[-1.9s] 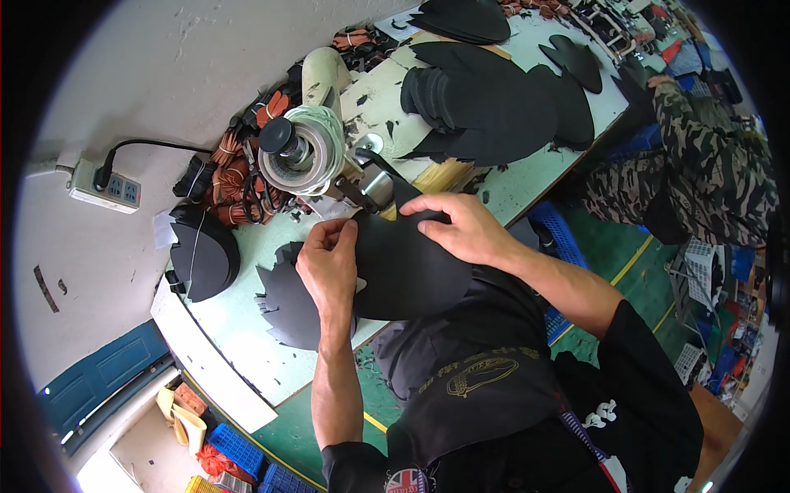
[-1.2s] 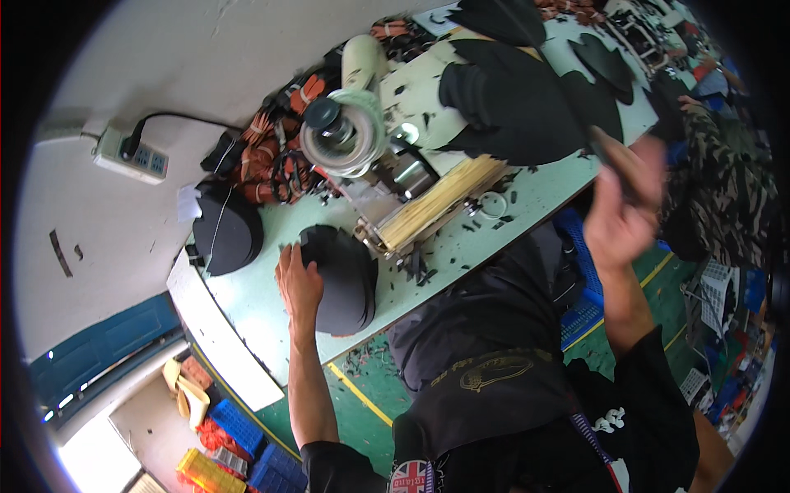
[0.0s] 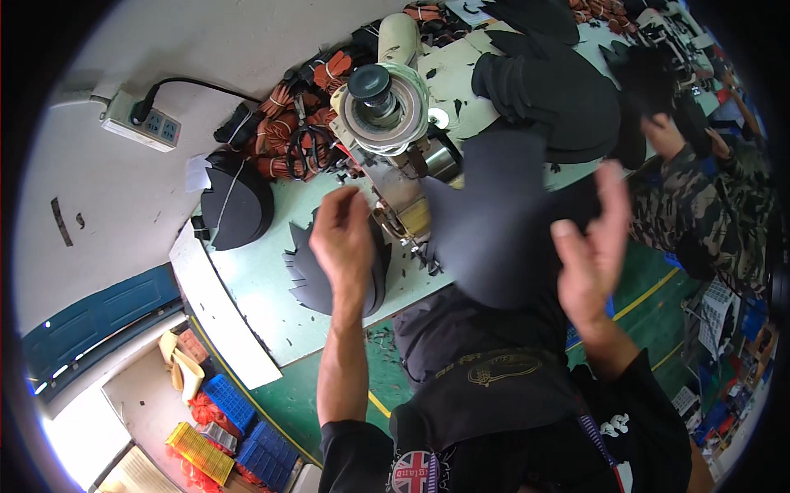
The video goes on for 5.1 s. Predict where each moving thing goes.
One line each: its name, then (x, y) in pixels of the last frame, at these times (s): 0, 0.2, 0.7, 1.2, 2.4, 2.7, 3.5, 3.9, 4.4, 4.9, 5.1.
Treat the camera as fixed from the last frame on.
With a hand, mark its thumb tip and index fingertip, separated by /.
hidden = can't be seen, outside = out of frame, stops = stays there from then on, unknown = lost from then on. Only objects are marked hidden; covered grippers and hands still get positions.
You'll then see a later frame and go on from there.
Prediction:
black leather shoe piece: (502, 222) (598, 104) (564, 99) (564, 99) hidden hidden hidden hidden hidden hidden hidden
black leather shoe piece: (318, 271) (347, 259) (442, 262) (462, 236) (574, 99) (574, 99) hidden hidden hidden hidden hidden
black leather shoe piece: hidden hidden (330, 258) (330, 258) (461, 247) (465, 233) (567, 94) (567, 94) (567, 94) (567, 94) hidden
black leather shoe piece: hidden hidden hidden hidden (330, 260) (330, 260) (347, 260) (356, 274) (460, 248) (527, 204) (578, 97)
left hand: (360, 197)/(356, 189) (317, 254)/(304, 234) (394, 216)/(393, 208) (409, 177)/(401, 177) (399, 193)/(391, 195) (413, 181)/(403, 183) (321, 244)/(307, 223) (360, 268)/(361, 256) (404, 194)/(395, 196) (350, 198)/(343, 190) (324, 240)/(312, 219)
right hand: (571, 222)/(613, 170) (627, 185)/(631, 148) (470, 264)/(452, 244) (495, 223)/(484, 197) (474, 200)/(458, 180) (503, 222)/(495, 193) (450, 186)/(450, 176) (478, 304)/(470, 272) (476, 202)/(458, 185) (587, 217)/(643, 171) (612, 176)/(613, 134)

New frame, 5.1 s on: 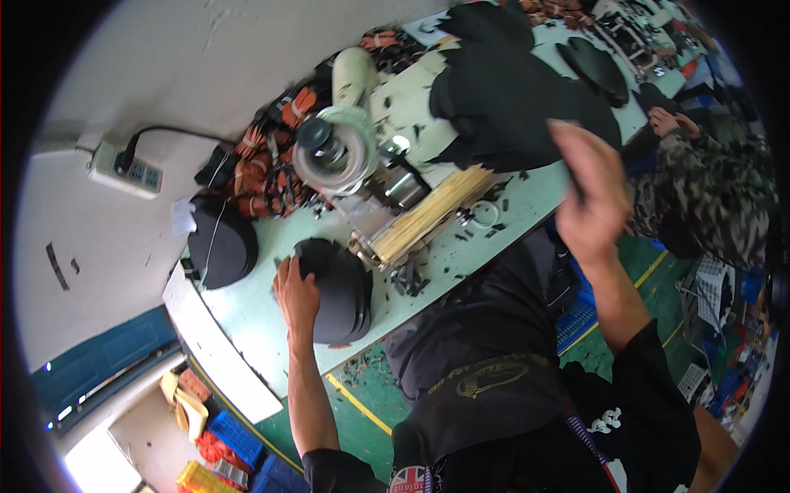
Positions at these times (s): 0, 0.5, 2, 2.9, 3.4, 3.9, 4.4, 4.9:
black leather shoe piece: (525, 105) (507, 102) hidden hidden hidden hidden hidden hidden
black leather shoe piece: (331, 290) (419, 275) (515, 100) hidden hidden hidden hidden hidden
black leather shoe piece: hidden (304, 293) (424, 267) (509, 103) (509, 103) (509, 103) (509, 103) hidden
black leather shoe piece: hidden hidden (307, 293) (328, 298) (361, 290) (421, 274) (429, 257) (507, 107)
black leather shoe piece: hidden hidden hidden hidden hidden (307, 301) (307, 301) (329, 289)
left hand: (307, 274)/(293, 255) (369, 240)/(367, 232) (370, 227)/(365, 225) (311, 273)/(299, 251) (329, 279)/(330, 267) (365, 231)/(359, 230) (380, 209)/(372, 206) (302, 293)/(286, 283)
right hand: (569, 175)/(561, 135) (442, 266)/(423, 248) (443, 240)/(427, 222) (531, 188)/(526, 164) (393, 307)/(376, 302) (443, 234)/(423, 219) (476, 247)/(463, 220) (542, 188)/(523, 163)

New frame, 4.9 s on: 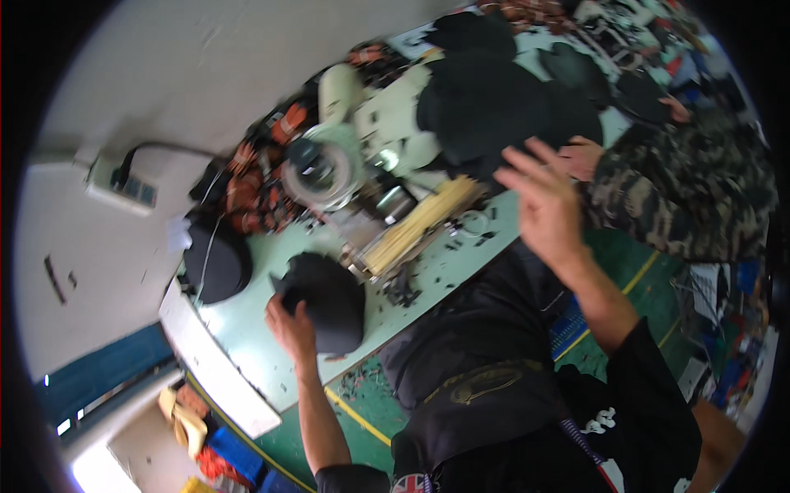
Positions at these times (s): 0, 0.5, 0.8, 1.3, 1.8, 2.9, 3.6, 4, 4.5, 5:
black leather shoe piece: (323, 302) (414, 276) (422, 273) (565, 141) (500, 115) hidden hidden hidden hidden hidden
black leather shoe piece: hidden (303, 308) (303, 308) (325, 300) (398, 297) (497, 110) (503, 113) (503, 113) hidden hidden
black leather shoe piece: hidden hidden hidden hidden (295, 304) (320, 303) (422, 279) (422, 265) (502, 112) (502, 112)
black leather shoe piece: hidden hidden hidden hidden hidden hidden (306, 306) (306, 306) (321, 305) (408, 284)
left hand: (298, 307)/(281, 296) (361, 243)/(358, 240) (366, 226)/(359, 229) (300, 294)/(285, 281) (359, 269)/(357, 261) (286, 301)/(264, 293) (365, 237)/(358, 237) (366, 221)/(362, 222) (292, 296)/(273, 287) (361, 247)/(360, 240)
right hand: (529, 194)/(509, 170) (434, 254)/(416, 237) (441, 229)/(426, 217) (596, 194)/(622, 159) (433, 299)/(413, 283) (556, 184)/(532, 154) (434, 239)/(414, 223) (459, 258)/(447, 229) (551, 190)/(530, 167) (437, 270)/(420, 254)

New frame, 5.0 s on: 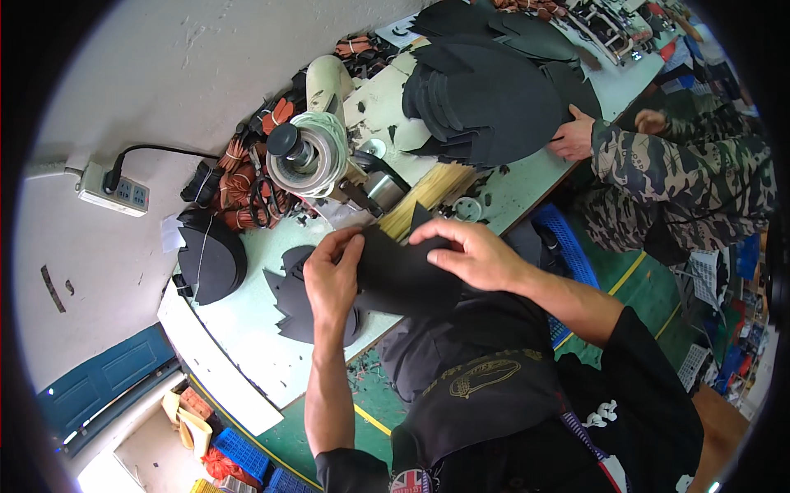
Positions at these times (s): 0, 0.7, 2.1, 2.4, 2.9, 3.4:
black leather shoe piece: (405, 274) (434, 252) (497, 101) (497, 101) hidden hidden
black leather shoe piece: (296, 299) (296, 299) (417, 265) (427, 250) (511, 101) (491, 103)
black leather shoe piece: hidden hidden (304, 296) (304, 296) (324, 294) (329, 300)
left hand: (356, 237)/(355, 230) (336, 220)/(333, 216) (358, 227)/(351, 229) (366, 212)/(359, 213) (302, 287)/(288, 273) (315, 304)/(309, 291)
right hand: (434, 258)/(416, 243) (488, 241)/(488, 193) (429, 215)/(411, 205) (451, 220)/(433, 202) (573, 165)/(559, 131) (432, 307)/(417, 304)

